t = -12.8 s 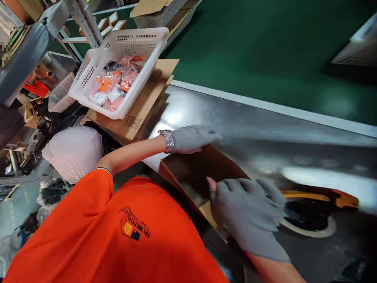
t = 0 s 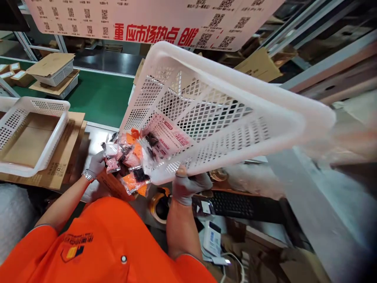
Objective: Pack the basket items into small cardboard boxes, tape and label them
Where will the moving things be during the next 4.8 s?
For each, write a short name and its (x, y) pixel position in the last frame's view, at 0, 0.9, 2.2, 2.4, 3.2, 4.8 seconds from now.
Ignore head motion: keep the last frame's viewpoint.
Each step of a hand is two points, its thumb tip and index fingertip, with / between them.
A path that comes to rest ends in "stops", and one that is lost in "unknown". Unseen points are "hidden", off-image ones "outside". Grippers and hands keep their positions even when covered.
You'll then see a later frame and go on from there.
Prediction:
small cardboard box: (117, 184) (117, 182) (111, 182) (111, 182) (111, 182) (107, 184)
pile of pink, orange and black packets: hidden (117, 179) (115, 181) (115, 181) (110, 181) (107, 182)
left hand: (103, 161)/(105, 163) (92, 178)/(96, 181) (109, 184)/(102, 172) (111, 184)/(104, 177) (92, 179)/(88, 168) (87, 181)/(84, 170)

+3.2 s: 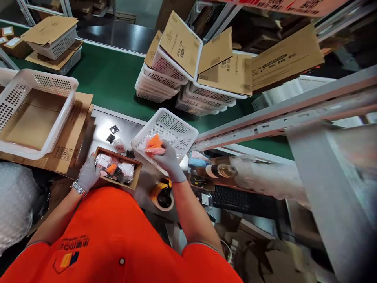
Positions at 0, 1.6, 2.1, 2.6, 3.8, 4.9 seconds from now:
pink printed leaflet: hidden hidden (168, 143) hidden (111, 153) (115, 157)
left hand: (97, 165)/(93, 154) (93, 167)/(90, 156) (93, 166)/(90, 155) (94, 166)/(93, 155) (94, 172)/(96, 158) (89, 174)/(94, 161)

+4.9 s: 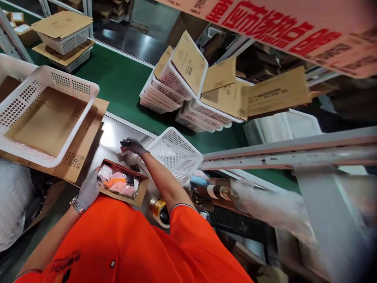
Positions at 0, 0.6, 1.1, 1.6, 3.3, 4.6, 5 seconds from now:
small cardboard box: (121, 183) (119, 191) (121, 187) (123, 186) (123, 184) stops
small black packet: hidden hidden (145, 166) (124, 176) hidden hidden hidden
small black packet: hidden hidden (143, 169) (122, 178) hidden hidden hidden
small clear packet with pink contents: (130, 158) (134, 163) (138, 169) hidden hidden hidden hidden
left hand: (94, 183)/(100, 169) (92, 181)/(102, 169) (96, 178)/(104, 164) (102, 174)/(110, 162) (118, 187)/(120, 178) (122, 184)/(114, 166) (112, 192)/(121, 178)

